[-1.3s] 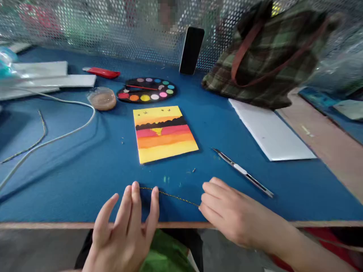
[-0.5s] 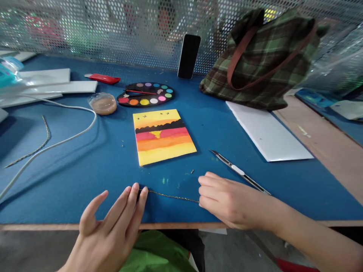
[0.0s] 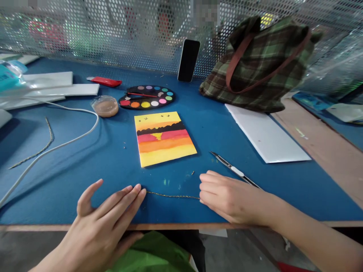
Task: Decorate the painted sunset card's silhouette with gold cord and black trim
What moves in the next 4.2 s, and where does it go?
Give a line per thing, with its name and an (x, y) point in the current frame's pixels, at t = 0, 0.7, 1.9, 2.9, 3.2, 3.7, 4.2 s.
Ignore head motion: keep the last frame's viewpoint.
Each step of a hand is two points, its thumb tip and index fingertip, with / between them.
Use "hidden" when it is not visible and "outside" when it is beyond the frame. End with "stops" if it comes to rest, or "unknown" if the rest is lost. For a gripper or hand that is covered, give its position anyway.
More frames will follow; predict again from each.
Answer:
short gold cord: (172, 196) (170, 193) (169, 193) (170, 192) (167, 192) (159, 180) (160, 125)
left hand: (142, 227)/(149, 193) (135, 200)/(147, 199) (156, 203)/(163, 199) (142, 190)/(154, 199) (122, 198)/(147, 204) (122, 187)/(138, 191) (132, 121)/(136, 124)
right hand: (206, 197)/(216, 208) (210, 206)/(192, 200) (187, 199)/(173, 196) (190, 187)/(186, 198) (195, 188)/(190, 199) (186, 183)/(184, 196) (190, 120)/(185, 127)

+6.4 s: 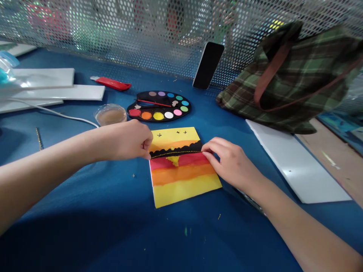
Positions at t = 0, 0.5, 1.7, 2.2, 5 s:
left hand: (148, 154)/(139, 154) (145, 154)/(138, 154) (148, 146)/(177, 156) (147, 148)/(175, 157) (142, 155)/(139, 162)

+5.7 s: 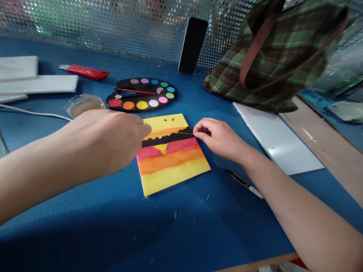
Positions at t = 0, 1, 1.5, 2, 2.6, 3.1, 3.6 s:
short gold cord: (171, 132) (171, 123) (172, 123) (173, 123) (175, 121) stops
left hand: (136, 138)/(126, 147) (142, 113)/(132, 121) (140, 114)/(132, 122) (143, 111)/(137, 116) (155, 114)/(147, 119) (145, 112)/(145, 125) (151, 114)/(137, 134)

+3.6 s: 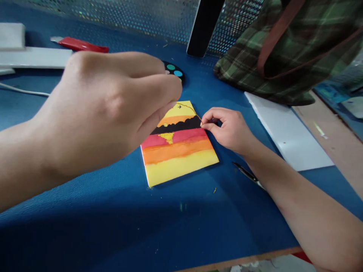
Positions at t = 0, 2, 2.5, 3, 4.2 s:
short gold cord: (188, 107) (171, 131) stops
right hand: (204, 123)/(204, 128) (200, 124)/(199, 126) (200, 124)/(199, 126) (201, 124)/(199, 126) (198, 129)/(183, 132)

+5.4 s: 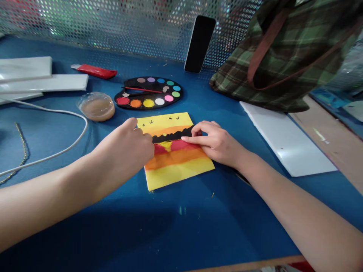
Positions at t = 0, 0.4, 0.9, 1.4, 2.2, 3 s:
short gold cord: (172, 141) (175, 140) (177, 135) (177, 125) (172, 118) (173, 126)
left hand: (133, 149)/(132, 154) (130, 145)/(134, 155) (131, 133)/(132, 149) (133, 125)/(132, 139) (141, 117)/(139, 122) (128, 130)/(141, 134)
right hand: (194, 138)/(180, 140) (207, 128)/(198, 132) (207, 131)/(201, 135) (204, 127)/(203, 132) (204, 123)/(199, 124) (205, 121)/(205, 121)

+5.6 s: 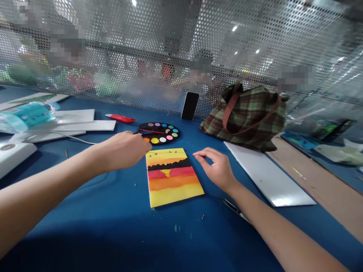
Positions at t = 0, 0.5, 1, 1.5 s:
short gold cord: (172, 151) (172, 150) (171, 148) (175, 163)
right hand: (196, 154)/(195, 160) (209, 157)/(204, 163) (204, 155)/(199, 161) (191, 163)/(188, 162)

